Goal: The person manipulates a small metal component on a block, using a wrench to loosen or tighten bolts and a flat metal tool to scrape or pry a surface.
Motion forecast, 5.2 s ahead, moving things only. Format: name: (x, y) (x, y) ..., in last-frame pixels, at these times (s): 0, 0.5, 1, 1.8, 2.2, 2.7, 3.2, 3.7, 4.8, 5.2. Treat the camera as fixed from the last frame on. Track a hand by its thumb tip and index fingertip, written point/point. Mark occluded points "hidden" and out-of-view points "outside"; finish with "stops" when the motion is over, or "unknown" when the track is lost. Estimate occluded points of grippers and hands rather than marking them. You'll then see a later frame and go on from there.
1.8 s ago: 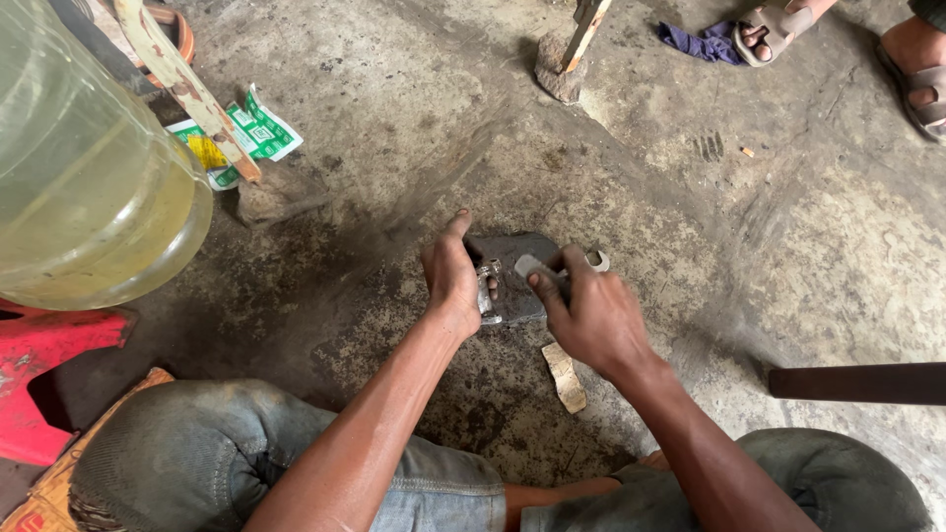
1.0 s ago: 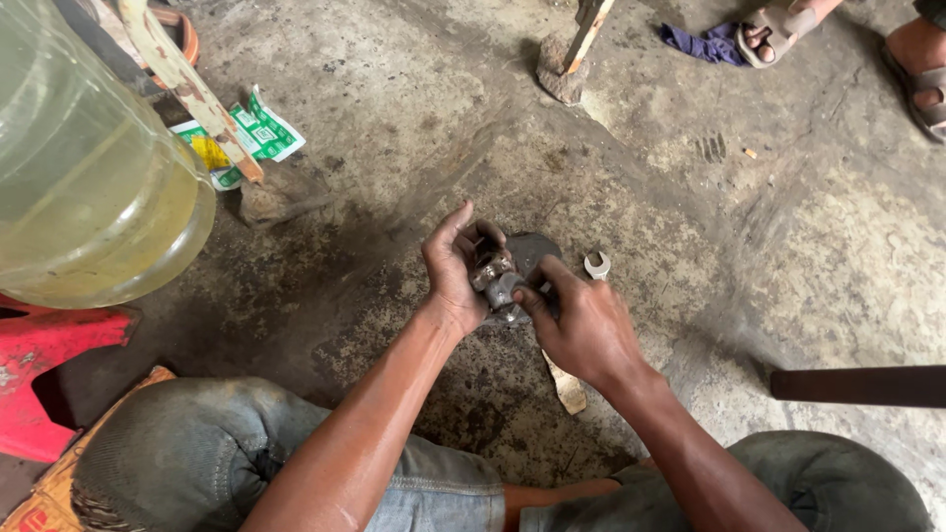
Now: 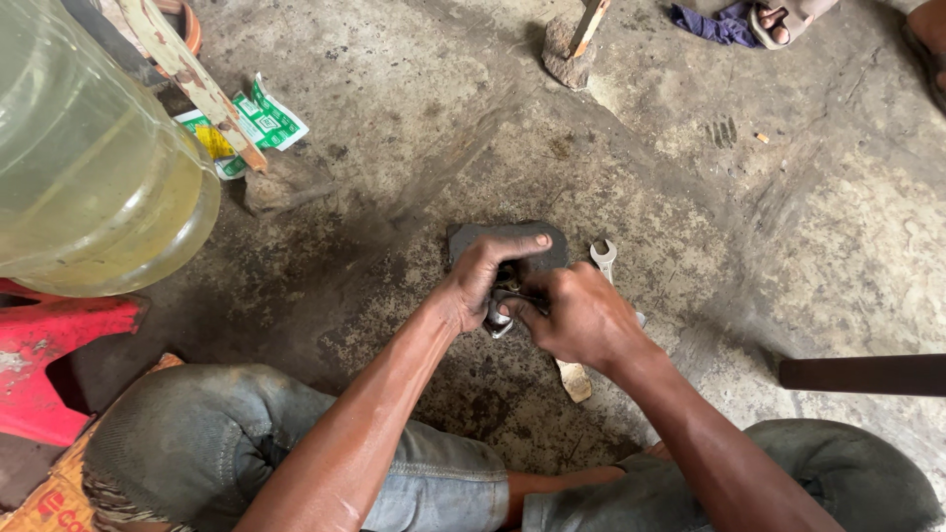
small flanged metal pipe fitting: (500, 306) (494, 277) (501, 271) (493, 275) (496, 281) stops
long flat metal blade: (556, 262) (564, 250) (590, 201) (541, 245) (553, 235) (546, 239) (553, 245) (565, 248) stops
left hand: (536, 245)/(519, 270) (479, 213)/(494, 226) (492, 236)/(495, 234) (485, 226)/(494, 236) (486, 223)/(489, 232) (471, 223)/(482, 243) (462, 216)/(482, 243) (464, 216)/(485, 245) (456, 217)/(479, 246) (451, 215)/(475, 241)
right hand: (512, 299)/(514, 300) (570, 257)/(561, 225) (594, 235)/(541, 229) (510, 263)/(505, 246) (510, 266)/(513, 273) (513, 260)/(513, 248) (518, 267)/(512, 255) (519, 264)/(511, 258) (514, 273)/(510, 264) (521, 276)/(509, 268)

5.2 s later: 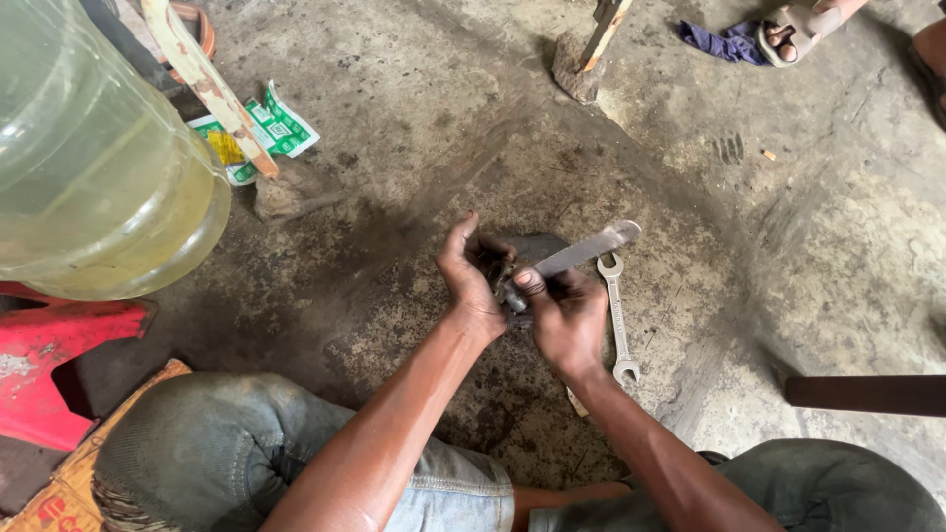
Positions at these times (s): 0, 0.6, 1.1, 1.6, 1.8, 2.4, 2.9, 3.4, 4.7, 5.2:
small flanged metal pipe fitting: (510, 293) (510, 283) (514, 281) (502, 274) (499, 268) (502, 283) (500, 266) (509, 267) stops
long flat metal blade: (579, 253) (569, 269) (602, 244) (583, 247) (577, 248) (561, 249) (615, 241) (592, 250) (627, 236) (634, 235)
left hand: (467, 222)/(490, 248) (467, 220)/(490, 249) (486, 224)/(488, 237) (494, 248)/(489, 246) (487, 245)/(490, 247) (486, 243)/(497, 248) (471, 230)/(479, 239) (500, 227)/(500, 229) (460, 213)/(483, 232) (448, 207)/(482, 233)
right hand: (535, 284)/(523, 276) (548, 282)/(533, 264) (549, 259)/(547, 259) (531, 259)/(540, 249) (527, 259)/(538, 247) (526, 268)/(529, 265) (552, 257)/(557, 254) (544, 255)/(546, 243) (562, 239)/(562, 235) (564, 235)/(570, 228)

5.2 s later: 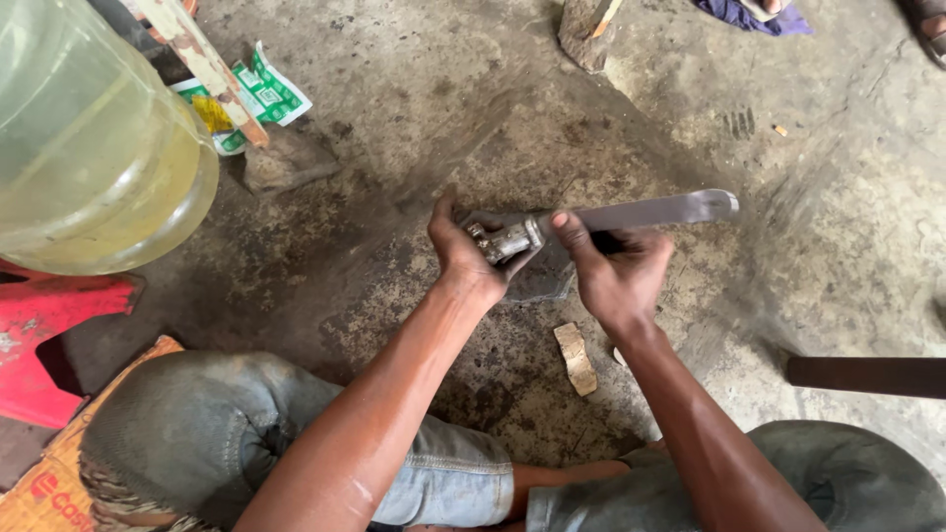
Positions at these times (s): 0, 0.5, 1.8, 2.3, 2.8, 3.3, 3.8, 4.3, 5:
small flanged metal pipe fitting: (508, 241) (521, 241) (514, 245) (517, 238) (517, 241) (517, 246) (516, 219) (508, 238) (504, 230)
long flat metal blade: (640, 214) (602, 226) (574, 250) (572, 260) (606, 243) (586, 252) (612, 234) (594, 253) (589, 253)
left hand: (447, 184)/(482, 213) (513, 203)/(521, 211) (497, 226)/(516, 228) (489, 228)/(515, 220) (489, 219)/(520, 226) (493, 226)/(515, 231) (509, 220)/(526, 211) (498, 211)/(531, 216) (486, 210)/(529, 208)
right hand: (566, 214)/(573, 207) (548, 233)/(559, 222) (532, 245)/(532, 236) (526, 252)/(525, 244) (547, 236)/(552, 222) (528, 253)/(538, 225) (552, 233)/(557, 228) (535, 250)/(536, 252) (534, 255)/(529, 253)

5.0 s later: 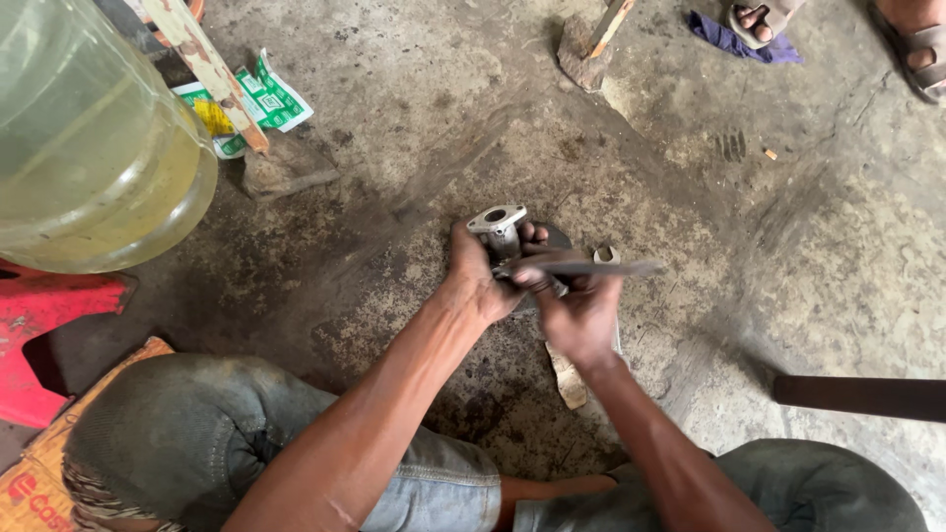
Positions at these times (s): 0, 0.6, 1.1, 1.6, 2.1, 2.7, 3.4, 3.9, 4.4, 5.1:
long flat metal blade: (585, 267) (583, 277) (599, 267) (596, 266) (585, 283) (595, 269) (605, 242) (677, 227) (610, 243) (674, 227)
right hand: (530, 267)/(525, 264) (533, 276)/(542, 267) (537, 263)/(537, 265) (529, 267)/(533, 259) (532, 269)/(535, 265) (537, 266)/(535, 258) (556, 246)/(561, 236) (582, 228)/(573, 228) (565, 258)/(553, 245) (579, 236)/(578, 236)

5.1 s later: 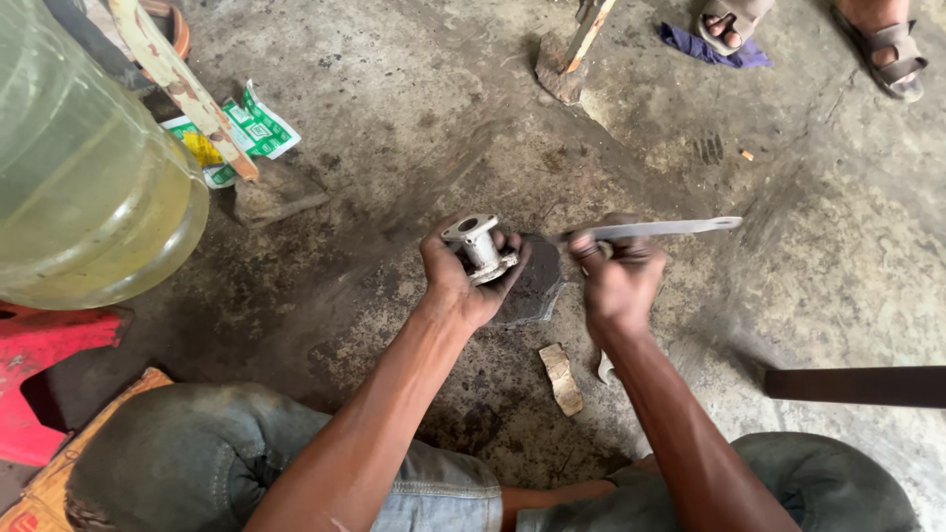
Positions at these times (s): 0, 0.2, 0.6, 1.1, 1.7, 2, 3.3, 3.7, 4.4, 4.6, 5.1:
small flanged metal pipe fitting: (479, 248) (481, 254) (483, 252) (493, 261) (492, 251) (493, 254) (504, 302) (486, 279) stops
long flat metal blade: (650, 229) (614, 238) (661, 216) (603, 233) (615, 222) (633, 208) hidden (518, 291) (505, 295) stops
left hand: (465, 222)/(493, 225) (465, 222)/(497, 227) (468, 229)/(495, 232) (485, 223)/(508, 231) (472, 227)/(505, 231) (460, 213)/(502, 230) (467, 344)/(522, 275) (488, 314)/(485, 242) (486, 310)/(486, 250) stops
right hand: (560, 243)/(559, 243) (540, 253)/(540, 252) (559, 227)/(559, 231) (542, 251)/(545, 251) (550, 250)/(550, 248) (573, 239)/(575, 238) (553, 290)/(543, 283) (522, 303)/(530, 314) (515, 306)/(515, 304) stops

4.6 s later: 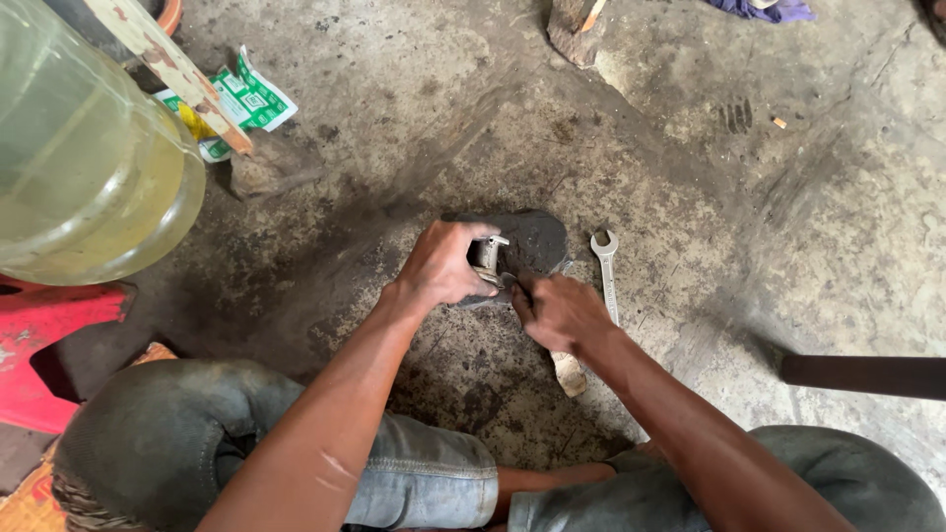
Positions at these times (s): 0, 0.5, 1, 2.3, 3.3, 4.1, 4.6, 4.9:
small flanged metal pipe fitting: (488, 259) (493, 260) (489, 256) (501, 266) (498, 263) (500, 264) (511, 266) (516, 263)
long flat metal blade: (508, 279) (510, 276) (512, 272) (528, 271) (528, 261) (531, 267) stops
left hand: (484, 292)/(488, 231) (488, 289)/(493, 229) (486, 291)/(489, 234) (497, 287)/(493, 244) (506, 286)/(488, 208) (500, 297)/(502, 201) (524, 294)/(514, 206) (518, 282)/(520, 219)
right hand: (520, 292)/(518, 286) (522, 289)/(520, 283) (519, 291)/(522, 290) (524, 271)/(520, 258) (516, 266)/(523, 252) (533, 272)/(521, 264) (539, 263)/(532, 265) (540, 265)/(529, 247)

